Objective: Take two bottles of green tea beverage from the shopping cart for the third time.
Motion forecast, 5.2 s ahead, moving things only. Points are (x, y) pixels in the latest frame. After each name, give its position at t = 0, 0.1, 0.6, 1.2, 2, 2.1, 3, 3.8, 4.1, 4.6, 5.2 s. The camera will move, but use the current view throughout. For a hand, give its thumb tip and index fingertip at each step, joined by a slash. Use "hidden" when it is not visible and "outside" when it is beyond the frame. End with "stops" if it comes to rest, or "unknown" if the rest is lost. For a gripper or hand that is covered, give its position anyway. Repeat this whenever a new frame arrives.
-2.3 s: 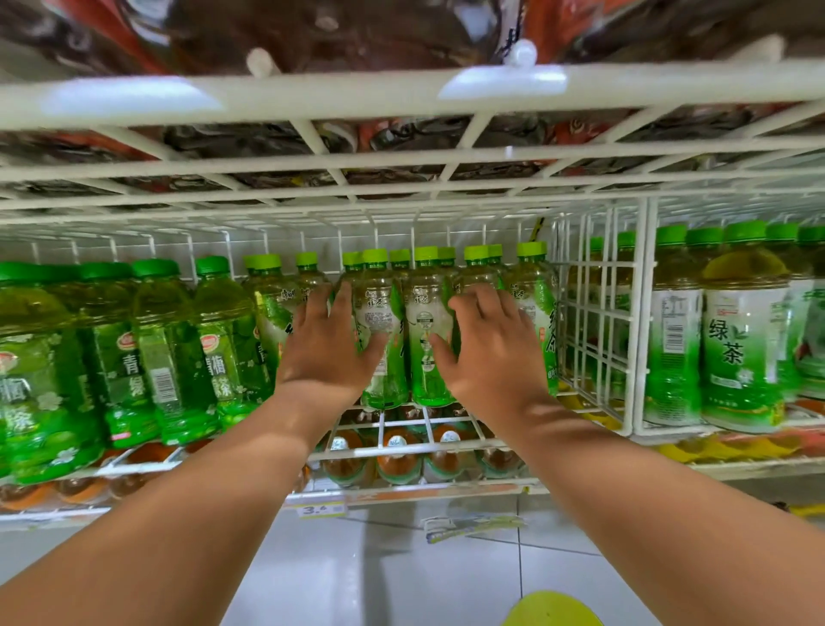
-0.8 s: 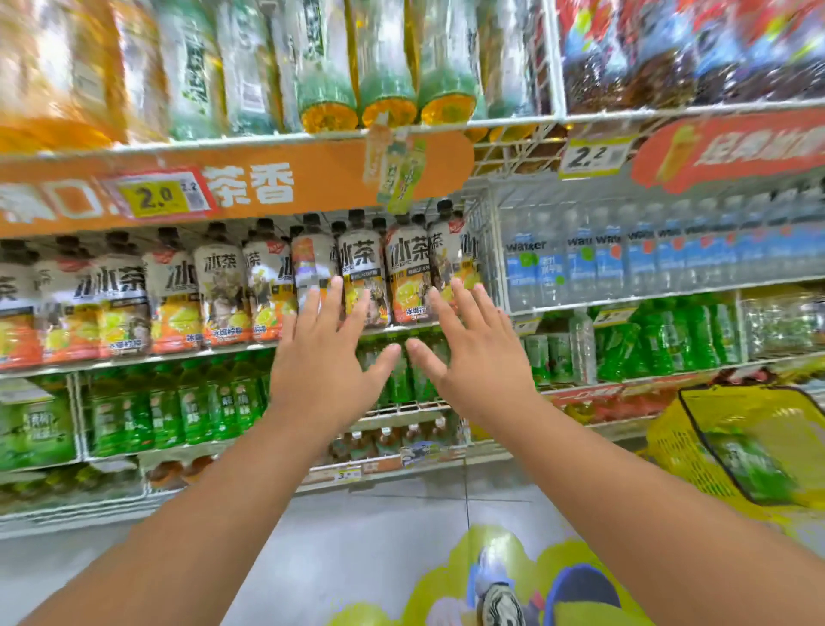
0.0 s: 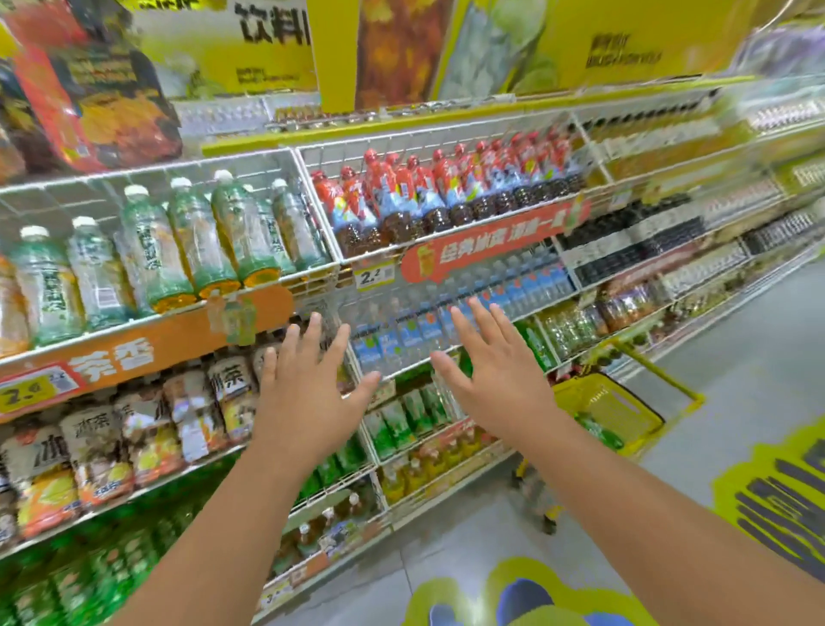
left hand: (385, 367)/(355, 317) (435, 366)/(406, 317) (728, 357)/(680, 306) (815, 296)/(776, 258) (817, 247)/(779, 225) (802, 244)/(765, 222) (662, 283)/(630, 273) (602, 386)/(578, 378) (594, 412)/(571, 403) (589, 433)/(564, 430) (595, 443)/(567, 445)
right hand: (444, 350)/(463, 303) (494, 352)/(510, 307) (803, 363)/(790, 322) outside outside outside/(820, 212) (670, 281)/(656, 269) (608, 384)/(597, 369) (598, 407)/(589, 393) (588, 431)/(589, 423) (595, 439)/(601, 440)

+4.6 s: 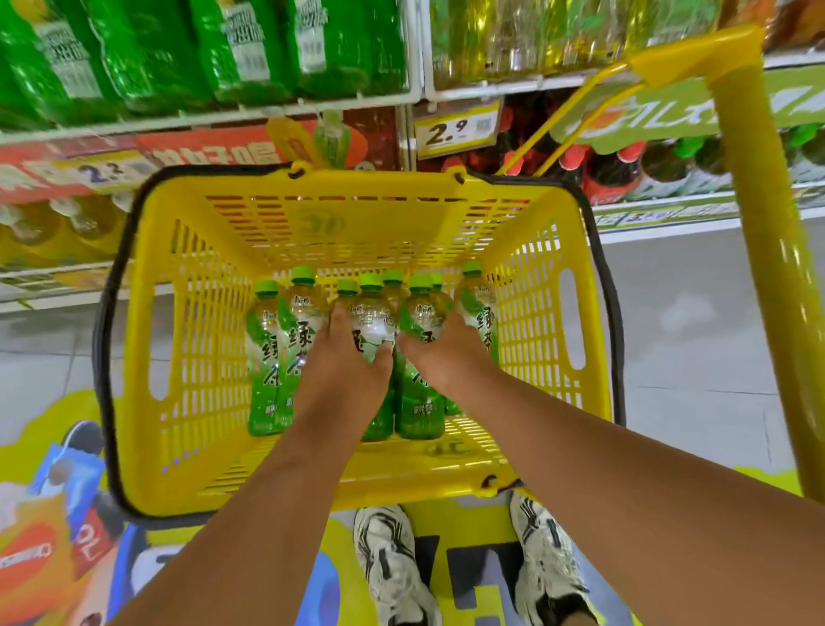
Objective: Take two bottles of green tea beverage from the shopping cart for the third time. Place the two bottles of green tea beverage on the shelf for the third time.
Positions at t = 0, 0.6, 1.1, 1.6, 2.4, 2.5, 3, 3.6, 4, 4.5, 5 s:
green tea bottle with lime cap: (374, 355) (373, 360) (360, 297) hidden hidden hidden hidden hidden hidden hidden hidden
green tea bottle with lime cap: (420, 358) (425, 355) (471, 307) hidden hidden hidden hidden hidden hidden hidden hidden
left hand: (390, 345)/(339, 305) (395, 373)/(334, 337) (386, 305)/(345, 294) unknown
right hand: (397, 337)/(445, 309) (404, 363)/(435, 363) (441, 319)/(465, 319) unknown

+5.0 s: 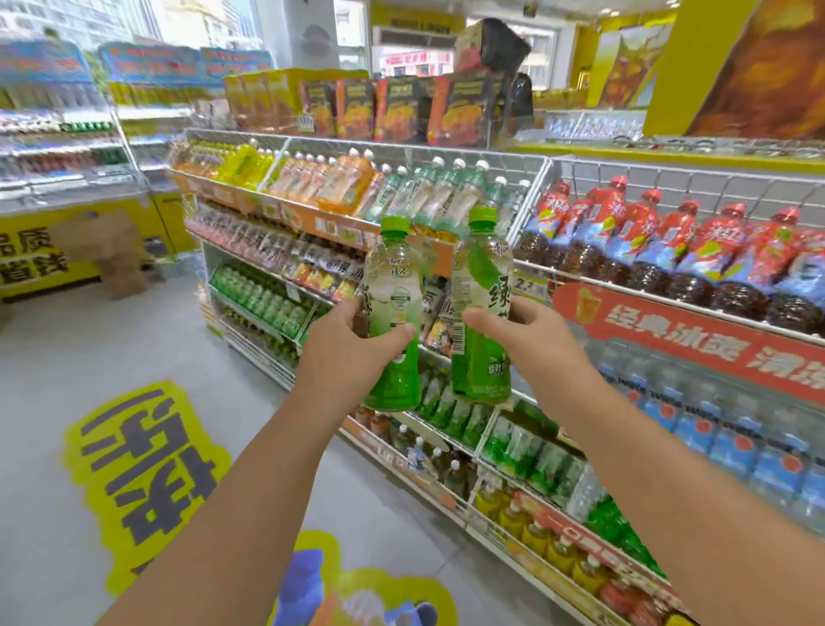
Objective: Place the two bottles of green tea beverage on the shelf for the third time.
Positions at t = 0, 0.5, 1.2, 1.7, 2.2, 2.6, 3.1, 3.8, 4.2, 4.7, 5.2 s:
green tea bottle with lime cap: (393, 315) (344, 241) (347, 220) (365, 266) (357, 310) (358, 352) (390, 375) (414, 380) stops
green tea bottle with lime cap: (481, 306) (418, 252) (417, 256) (419, 307) (392, 353) (386, 396) (419, 418) (438, 408) (440, 407) (440, 407) (428, 397)
left hand: (415, 319)/(377, 296) (354, 244)/(340, 239) (348, 224)/(349, 218) (367, 267)/(365, 259) (358, 319)/(360, 310) (360, 361)/(362, 352) (393, 382)/(391, 372) (417, 385)/(411, 379) (421, 390)/(413, 379) (409, 390)/(411, 379) (395, 382)/(399, 363)
right hand: (462, 305)/(473, 313) (386, 233)/(406, 235) (364, 226)/(401, 235) (380, 272)/(413, 279) (358, 316)/(378, 328) (363, 361)/(377, 364) (398, 394)/(405, 394) (418, 386)/(425, 395) (420, 387)/(425, 394) (417, 385)/(429, 394) (407, 376)/(426, 383)

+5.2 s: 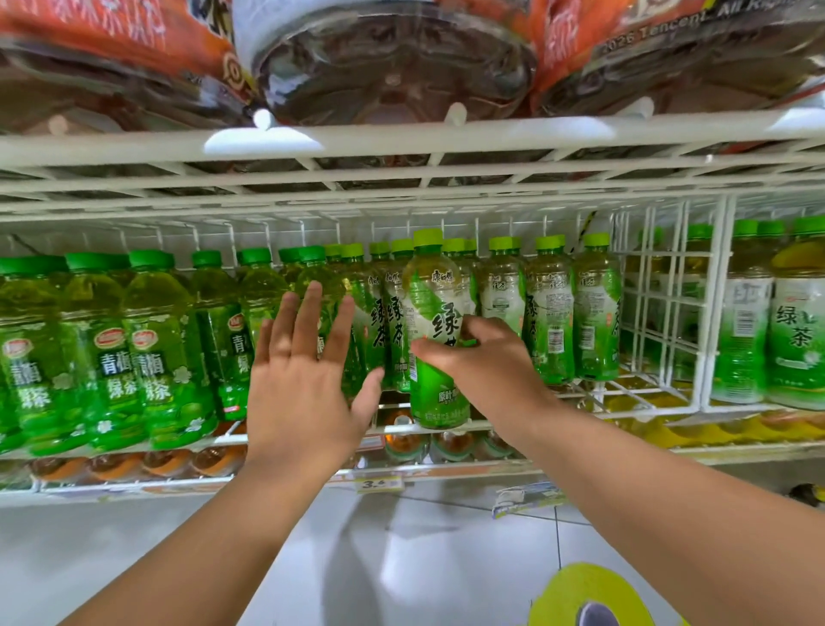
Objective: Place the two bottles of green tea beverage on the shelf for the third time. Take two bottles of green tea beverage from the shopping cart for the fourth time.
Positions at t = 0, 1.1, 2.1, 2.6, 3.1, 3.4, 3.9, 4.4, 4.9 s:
green tea bottle with lime cap: (436, 330) (395, 326) (395, 326) hidden hidden hidden hidden hidden hidden
left hand: (374, 370)/(337, 303) (357, 365)/(314, 297) (535, 524)/(466, 319) unknown
right hand: (414, 330)/(453, 308) (382, 338)/(421, 304) (698, 498)/(722, 327) unknown

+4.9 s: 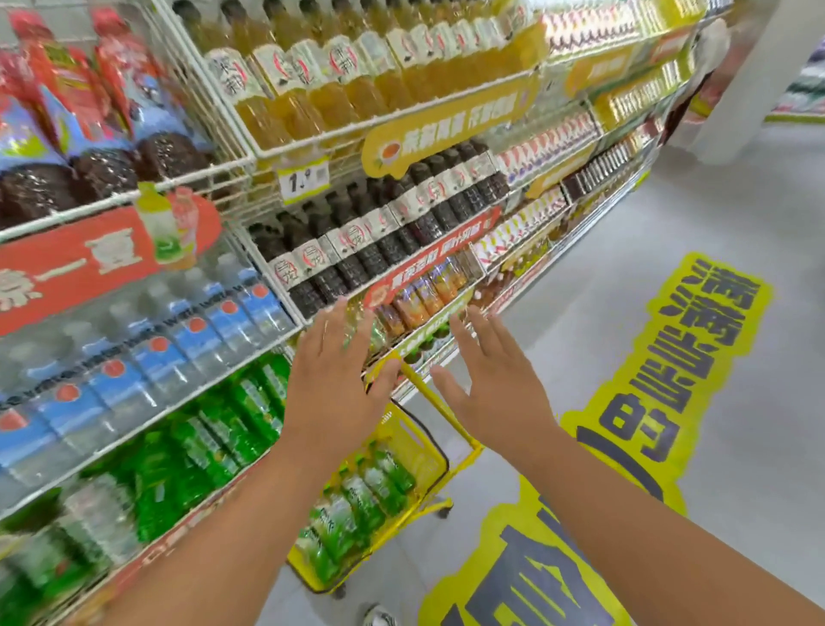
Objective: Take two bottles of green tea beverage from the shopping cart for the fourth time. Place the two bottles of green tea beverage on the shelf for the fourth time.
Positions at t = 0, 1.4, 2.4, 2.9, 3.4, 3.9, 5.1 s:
green tea bottle with lime cap: hidden (331, 506) (331, 506) (325, 512) (329, 508) (321, 468) (224, 207)
green tea bottle with lime cap: hidden (358, 492) (358, 492) (358, 495) (358, 490) (361, 452) (326, 177)
left hand: (390, 359)/(364, 314) (332, 436)/(299, 427) (336, 500)/(306, 495) (340, 510)/(306, 521) (341, 506)/(316, 510) (329, 465)/(293, 470) (231, 207)/(133, 210)
right hand: (436, 366)/(454, 317) (356, 425)/(349, 393) (348, 491)/(348, 462) (353, 507)/(368, 496) (352, 501)/(358, 499) (356, 464)/(357, 460) (309, 200)/(302, 180)

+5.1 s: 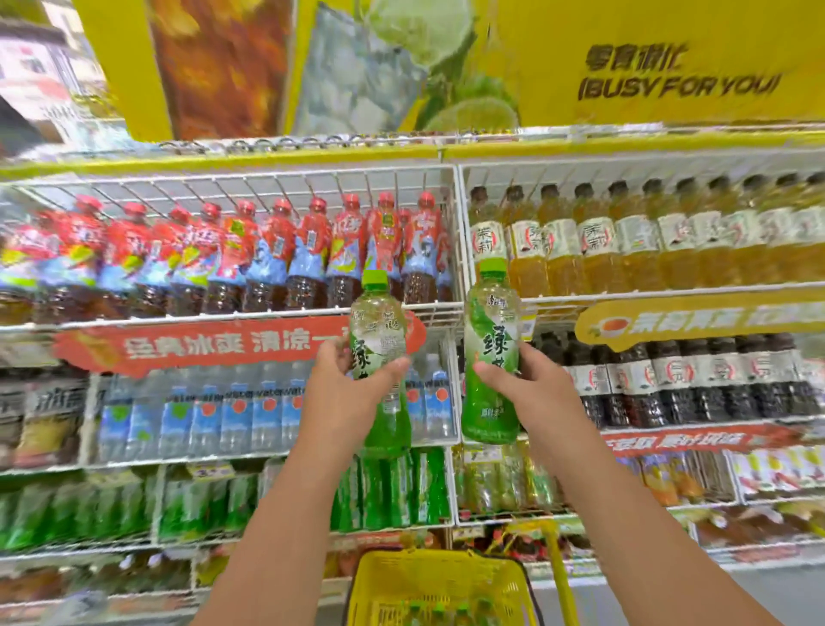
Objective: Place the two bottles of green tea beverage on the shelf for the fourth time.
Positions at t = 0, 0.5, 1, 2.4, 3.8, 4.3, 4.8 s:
green tea bottle with lime cap: (380, 364) (353, 340) (158, 412) outside outside outside outside
green tea bottle with lime cap: (492, 351) (456, 318) (302, 347) outside outside outside outside
left hand: (405, 352)/(356, 329) (374, 328)/(317, 311) (182, 384)/(77, 391) outside outside outside outside
right hand: (472, 362)/(481, 341) (443, 334)/(443, 313) (287, 376)/(287, 346) outside outside outside outside

